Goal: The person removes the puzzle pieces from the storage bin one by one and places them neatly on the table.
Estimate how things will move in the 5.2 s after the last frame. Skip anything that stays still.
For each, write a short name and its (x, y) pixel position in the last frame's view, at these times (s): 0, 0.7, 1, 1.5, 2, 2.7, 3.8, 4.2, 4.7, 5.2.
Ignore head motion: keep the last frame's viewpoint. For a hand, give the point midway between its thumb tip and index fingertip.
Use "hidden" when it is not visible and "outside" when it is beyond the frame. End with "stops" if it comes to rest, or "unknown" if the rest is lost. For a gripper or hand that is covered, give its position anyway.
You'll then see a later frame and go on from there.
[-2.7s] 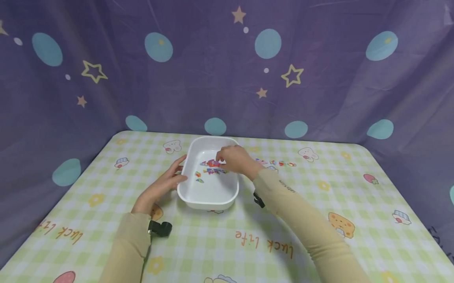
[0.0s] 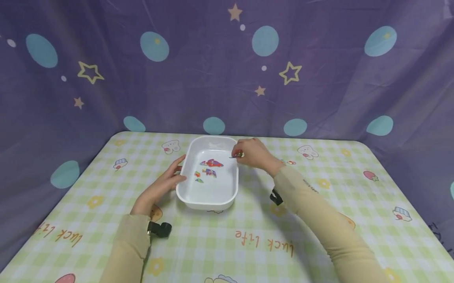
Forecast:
blue-green puzzle piece: (236, 156) (267, 153) (281, 153) (293, 160) (301, 163) stops
right hand: (230, 158) (258, 154) (272, 154) (286, 160) (297, 163) (298, 163) (269, 155) (247, 151) (225, 153) (209, 161)

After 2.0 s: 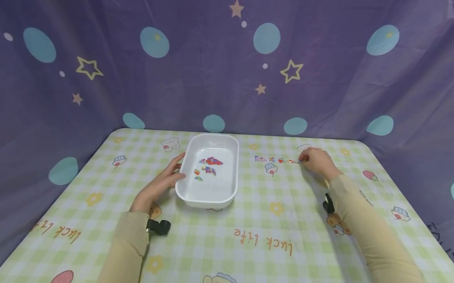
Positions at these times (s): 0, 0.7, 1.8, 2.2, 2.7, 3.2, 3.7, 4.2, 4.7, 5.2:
right hand: (296, 162) (298, 162) (269, 154) (247, 150) (225, 151) (209, 159) (207, 162) (209, 162) (208, 162) (215, 157)

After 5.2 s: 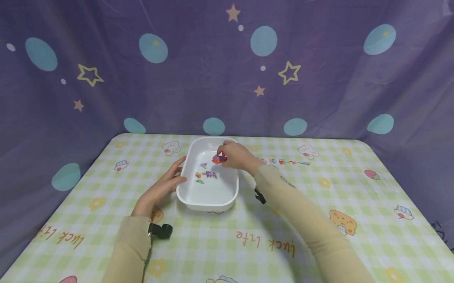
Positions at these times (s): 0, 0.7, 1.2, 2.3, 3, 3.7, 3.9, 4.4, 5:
large red puzzle piece: (219, 159) (238, 152) (255, 156) (262, 168) stops
right hand: (216, 159) (234, 152) (250, 156) (257, 168) (256, 170) (240, 158) (234, 155) (214, 160) (205, 173)

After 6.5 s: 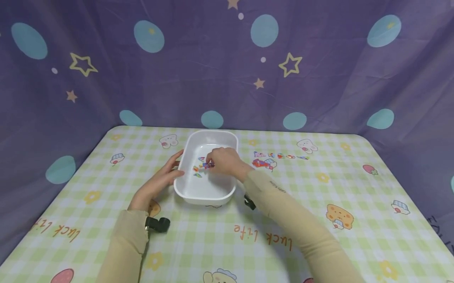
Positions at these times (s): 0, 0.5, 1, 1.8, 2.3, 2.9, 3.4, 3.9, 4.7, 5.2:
purple puzzle piece with yellow tip: (209, 165) (222, 155) (246, 150) (272, 159) (276, 162) (277, 164) stops
right hand: (203, 166) (218, 157) (241, 151) (270, 159) (274, 163) (276, 165) (270, 157) (249, 149) (207, 159) (195, 172)

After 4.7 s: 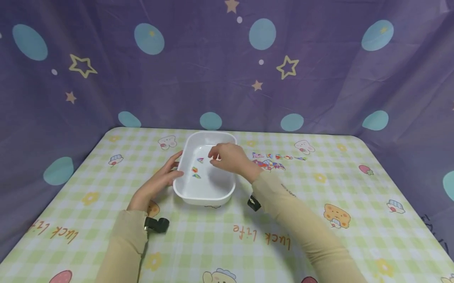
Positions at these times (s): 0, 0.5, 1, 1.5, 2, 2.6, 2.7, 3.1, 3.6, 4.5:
small green puzzle piece: (196, 176) (196, 176) (195, 176) (197, 178) (199, 179) (209, 173) (211, 172) (217, 168) (230, 160) (267, 161)
right hand: (206, 159) (193, 173) (189, 179) (192, 181) (195, 182) (203, 175) (205, 174) (213, 168) (225, 160) (260, 161)

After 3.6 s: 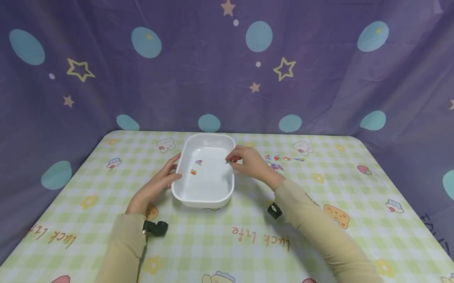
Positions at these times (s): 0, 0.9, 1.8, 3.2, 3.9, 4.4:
small green puzzle piece: (228, 162) (265, 163) (286, 166) stops
right hand: (224, 162) (259, 163) (281, 165) (279, 158) (244, 150) (219, 154)

